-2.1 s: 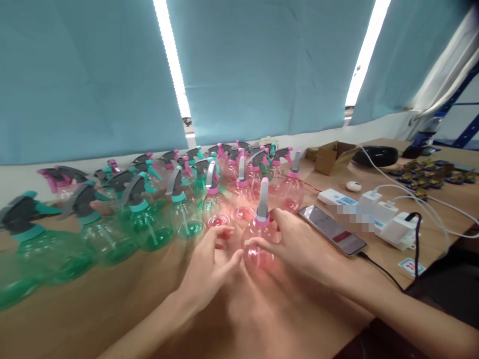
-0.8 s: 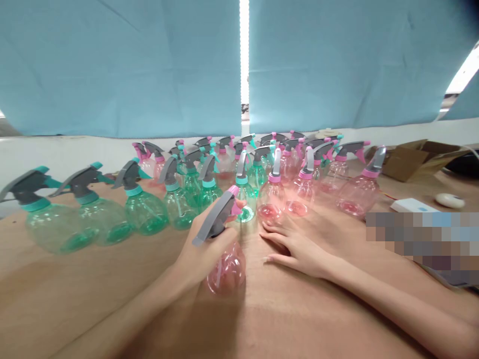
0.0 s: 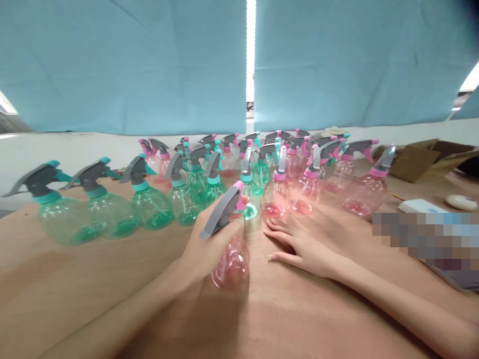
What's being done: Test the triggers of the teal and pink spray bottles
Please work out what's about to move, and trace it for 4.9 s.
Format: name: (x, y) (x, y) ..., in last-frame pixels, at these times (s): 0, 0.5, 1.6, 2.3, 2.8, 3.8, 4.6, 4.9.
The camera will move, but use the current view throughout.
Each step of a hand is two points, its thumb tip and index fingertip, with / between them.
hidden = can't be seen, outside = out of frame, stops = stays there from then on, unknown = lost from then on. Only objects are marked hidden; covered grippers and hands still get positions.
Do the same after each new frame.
left hand: (237, 222)/(245, 201) (238, 220)/(247, 198) (240, 217)/(247, 202) (239, 218)/(246, 211) (241, 218)/(247, 214) (238, 218)/(244, 211) (243, 218)/(252, 201) (244, 218)/(253, 204)
right hand: (272, 260)/(263, 232) (271, 257)/(263, 232) (263, 314)/(249, 268) (276, 307)/(252, 285) (262, 305)/(251, 310) (267, 262)/(255, 252) (272, 262)/(259, 249) (270, 278)/(257, 260)

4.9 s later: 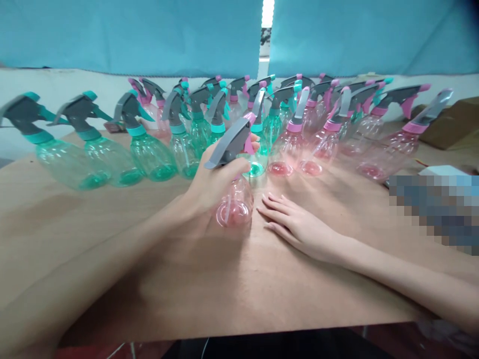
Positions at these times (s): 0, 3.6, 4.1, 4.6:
left hand: (248, 164)/(259, 148) (242, 161)/(255, 143) (244, 161)/(251, 145) (242, 161)/(248, 151)

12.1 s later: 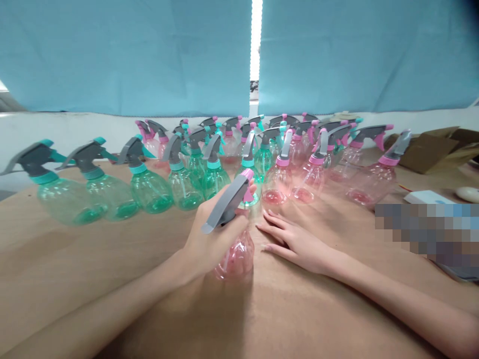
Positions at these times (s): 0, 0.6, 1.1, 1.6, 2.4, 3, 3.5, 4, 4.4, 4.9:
pink spray bottle with grey head: (234, 234) (234, 235) (232, 237) (234, 234) (234, 235) (236, 233) (238, 231) (287, 224) (353, 220) (356, 185)

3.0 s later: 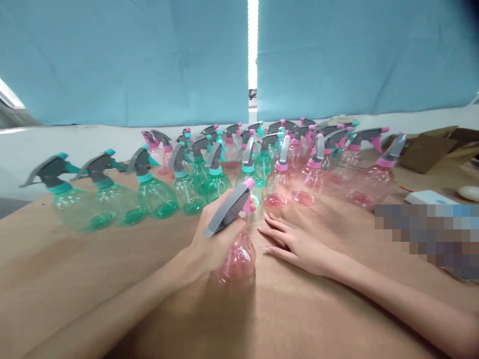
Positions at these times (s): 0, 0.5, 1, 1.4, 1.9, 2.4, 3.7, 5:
pink spray bottle with grey head: (239, 236) (240, 234) (288, 227) (353, 221) (356, 187) (345, 174) (343, 178) (343, 178)
pink spray bottle with grey head: (376, 177) (376, 177) (376, 177) (376, 177) (376, 177) (376, 177) (395, 165) (228, 238)

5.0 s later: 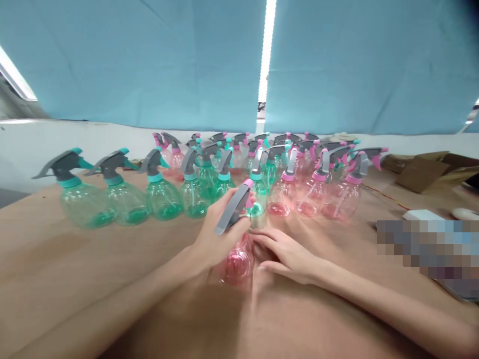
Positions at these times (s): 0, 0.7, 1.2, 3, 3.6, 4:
right hand: (258, 271)/(248, 237) (269, 266)/(258, 235) (270, 264)/(259, 235) (271, 254)/(262, 236) (272, 254)/(262, 235) unknown

